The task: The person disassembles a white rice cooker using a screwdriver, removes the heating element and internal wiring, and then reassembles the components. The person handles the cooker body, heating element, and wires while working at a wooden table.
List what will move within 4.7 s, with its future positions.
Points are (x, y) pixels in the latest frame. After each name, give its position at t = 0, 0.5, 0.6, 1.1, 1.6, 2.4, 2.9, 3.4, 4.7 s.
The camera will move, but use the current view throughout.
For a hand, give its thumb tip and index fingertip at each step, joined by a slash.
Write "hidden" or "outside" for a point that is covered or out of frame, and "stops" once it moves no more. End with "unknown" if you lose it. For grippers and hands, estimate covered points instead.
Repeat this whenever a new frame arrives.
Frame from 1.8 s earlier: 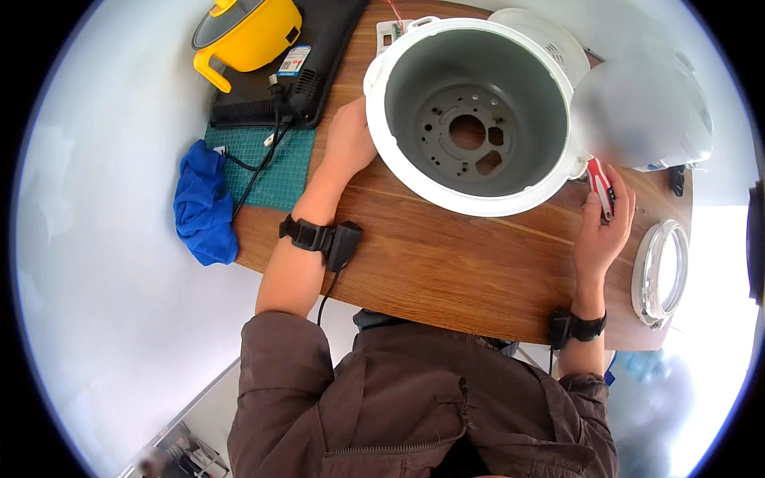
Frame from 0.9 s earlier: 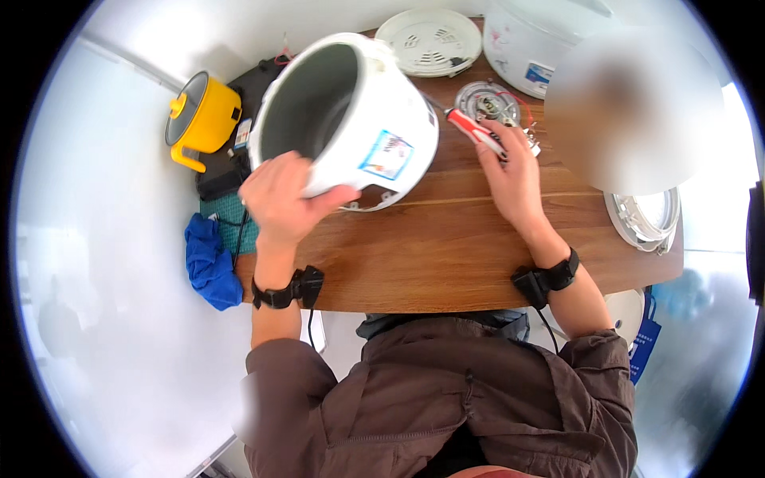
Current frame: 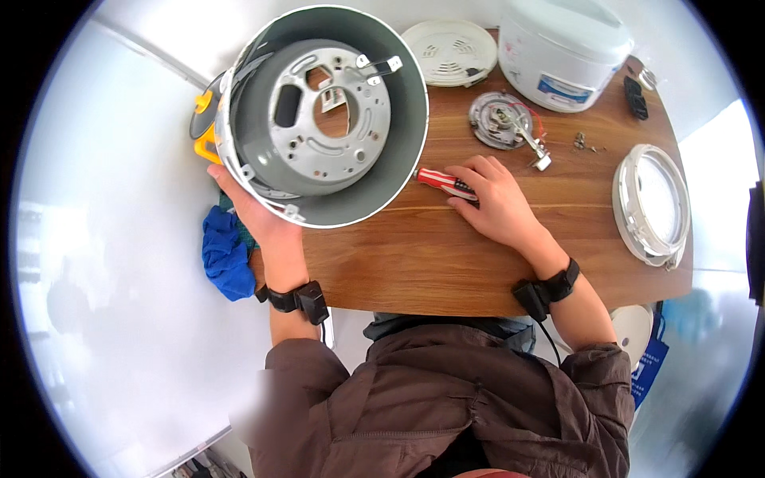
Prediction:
white rice cooker body with gray interior: (323, 116) (320, 119) (322, 118) (312, 130) (333, 130) (370, 120) (358, 115) (352, 111) (372, 162)
left hand: (210, 170)/(234, 130) (225, 150)/(248, 114) (227, 149)/(250, 114) (241, 151)/(264, 118) (248, 147)/(270, 116) (277, 150)/(308, 120) (274, 151)/(302, 122) (273, 152)/(299, 121) (294, 150)/(324, 129)
right hand: (455, 198)/(453, 171) (567, 123)/(567, 112) (559, 126)/(559, 113) (543, 140)/(547, 113) (553, 138)/(542, 122) (512, 114)/(517, 109) (512, 101)/(515, 104) (512, 102)/(509, 107) (481, 105)/(470, 98)

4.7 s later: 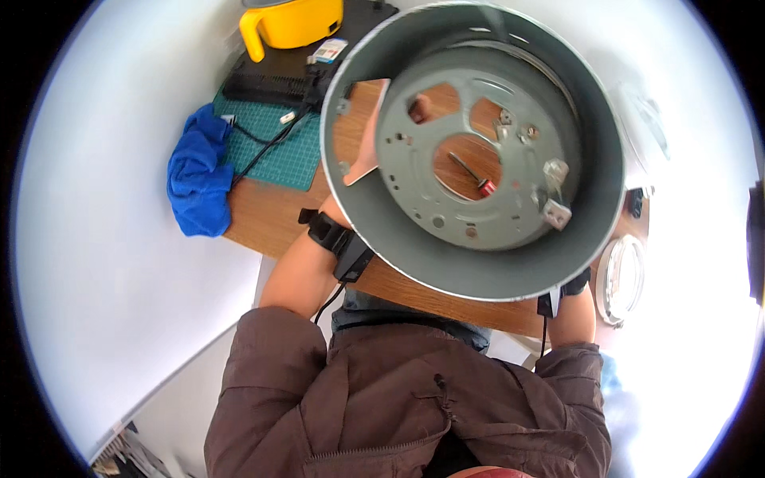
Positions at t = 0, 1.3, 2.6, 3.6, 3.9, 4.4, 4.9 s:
white rice cooker body with gray interior: (472, 152) (490, 171) hidden (481, 146) (476, 149) (458, 142) (462, 143)
round metal heating element with switch lever and wires: hidden (492, 170) (497, 169) (495, 151) (487, 145) (463, 132) (457, 134)
left hand: (391, 89)/(436, 90) (413, 94)/(445, 106) unknown
right hand: (553, 152)/(541, 140) (558, 166)/(533, 146) (569, 177)/(538, 157) (576, 174)/(543, 155) (575, 167)/(543, 148) (543, 148)/(515, 132) (540, 147)/(509, 131)

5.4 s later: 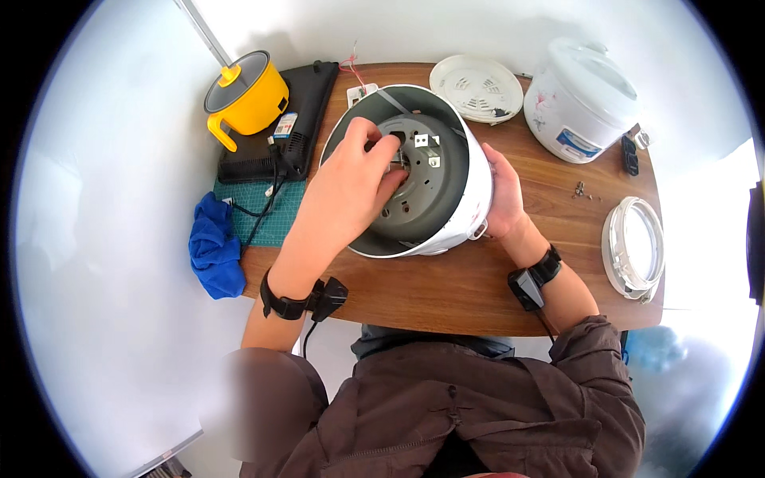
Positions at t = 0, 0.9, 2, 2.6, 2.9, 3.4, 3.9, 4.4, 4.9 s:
white rice cooker body with gray interior: (409, 171) (408, 169) (420, 165) (422, 165) (424, 164) stops
screwdriver with stars-and-stripes handle: hidden hidden (468, 245) (468, 245) (468, 245) (468, 245) (468, 245) (489, 259) (560, 220)
round metal heating element with switch lever and wires: (402, 163) (401, 157) (410, 156) (409, 151) (407, 154) (417, 147) stops
left hand: (396, 174)/(394, 151) (396, 170)/(394, 153) (396, 172)/(403, 155) (392, 161)/(399, 145) (387, 153)/(393, 137) (385, 143)/(385, 131) (392, 125)/(394, 111) (397, 125)/(401, 112) (397, 132)/(397, 119)
right hand: (483, 146)/(446, 144) (482, 142)/(453, 145) (485, 141)/(458, 143) (483, 145)/(458, 146) (486, 144)/(462, 144) (487, 144)/(464, 145) (492, 181)/(503, 174) (492, 271)/(504, 258) (535, 213)/(540, 208)

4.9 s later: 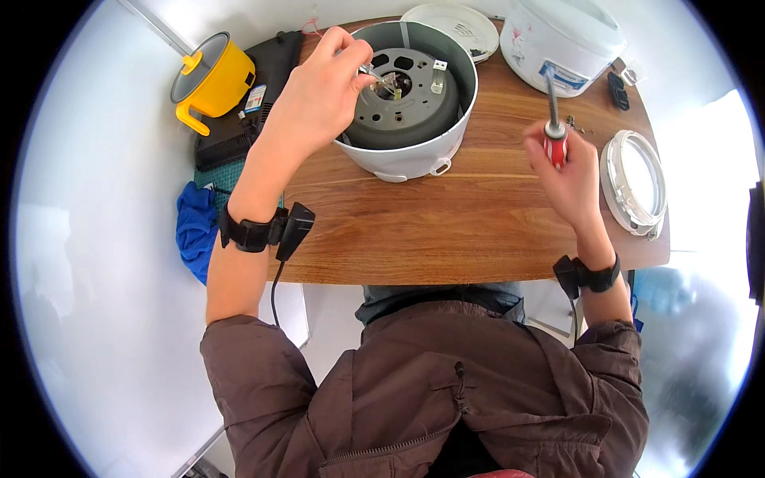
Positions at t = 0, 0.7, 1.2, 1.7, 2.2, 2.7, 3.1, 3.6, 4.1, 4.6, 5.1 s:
screwdriver with stars-and-stripes handle: (555, 139) (412, 57) (424, 59) (430, 57) (432, 57) (431, 56) (365, 41) (364, 42) (358, 37) (371, 46) hidden
left hand: (366, 77)/(364, 64) (353, 74)/(345, 61) (359, 86)/(351, 74) (358, 93)/(348, 80) (354, 94)/(342, 83) (358, 80)/(348, 70) (352, 73)/(341, 64) (352, 67)/(348, 54) (355, 58)/(347, 45) (356, 52)/(353, 38) (354, 50)/(344, 22)
right hand: (527, 144)/(531, 138) (432, 65)/(424, 52) (437, 69)/(436, 58) (437, 69)/(440, 59) (435, 70)/(445, 61) (429, 67)/(432, 53) (394, 53)/(404, 53) (396, 70)/(390, 61) (391, 64)/(384, 53) stops

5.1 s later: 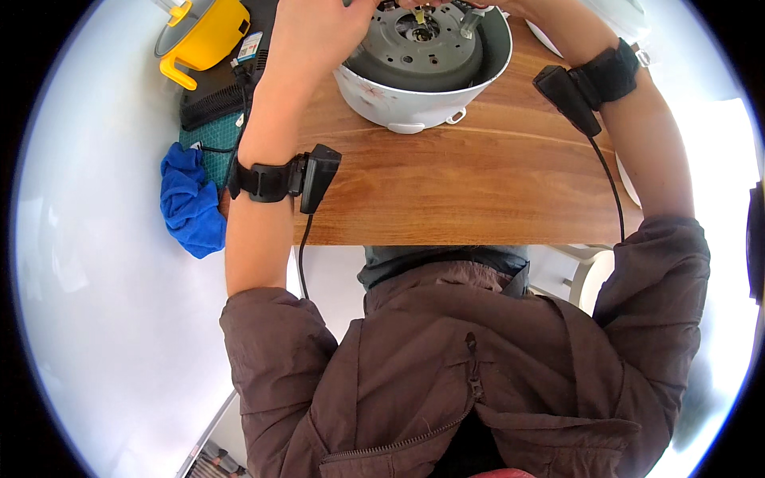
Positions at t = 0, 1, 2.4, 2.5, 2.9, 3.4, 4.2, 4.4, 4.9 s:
white rice cooker body with gray interior: (422, 51) (422, 51) (409, 54) (412, 54) (407, 53) (405, 53) (399, 56) (402, 54) (406, 48)
screwdriver with stars-and-stripes handle: hidden hidden outside (365, 3) (366, 11) (363, 10) (358, 21) (354, 5) (554, 50)
round metal heating element with switch lever and wires: (420, 26) (413, 27) (395, 36) (394, 37) (351, 33) (348, 29) (343, 38) (351, 35) (397, 33)
left hand: outside (345, 10)/outside (293, 32)/(318, 9) (287, 35)/(315, 11) (297, 32)/(308, 17) (298, 31)/(317, 20) (315, 34)/(328, 31) (316, 37)/(326, 28) (319, 40)/(326, 24)
right hand: (409, 7)/outside outside (380, 21)/(377, 12) (376, 22)/(373, 13) (371, 27)/(375, 20) (373, 22)/(381, 15) (368, 24)/(378, 20) (359, 13)/(372, 9) (508, 64)/(508, 38)

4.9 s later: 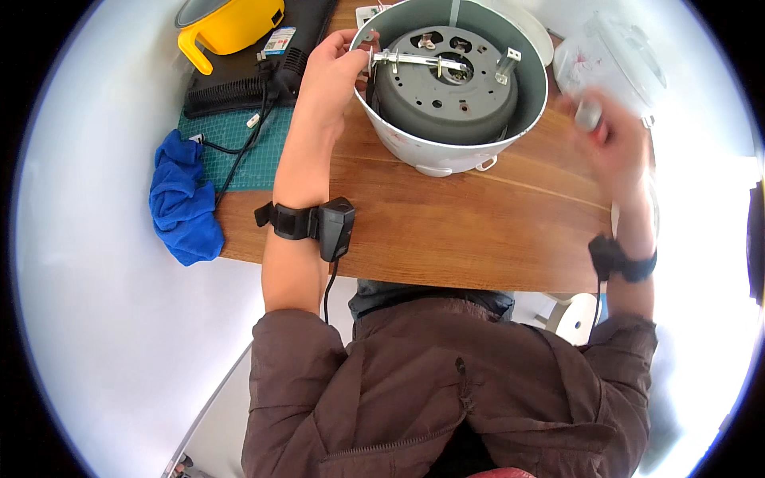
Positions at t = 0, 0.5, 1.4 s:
white rice cooker body with gray interior: (448, 84) (441, 83) (415, 81)
screwdriver with stars-and-stripes handle: (593, 123) (502, 196) (505, 192)
round metal heating element with switch lever and wires: (446, 67) (439, 70) (411, 69)
left hand: (366, 53)/(373, 38) (360, 54)/(367, 36) (337, 62)/(346, 41)
right hand: (554, 130)/(559, 106) (497, 211)/(506, 187) (491, 93)/(470, 86)

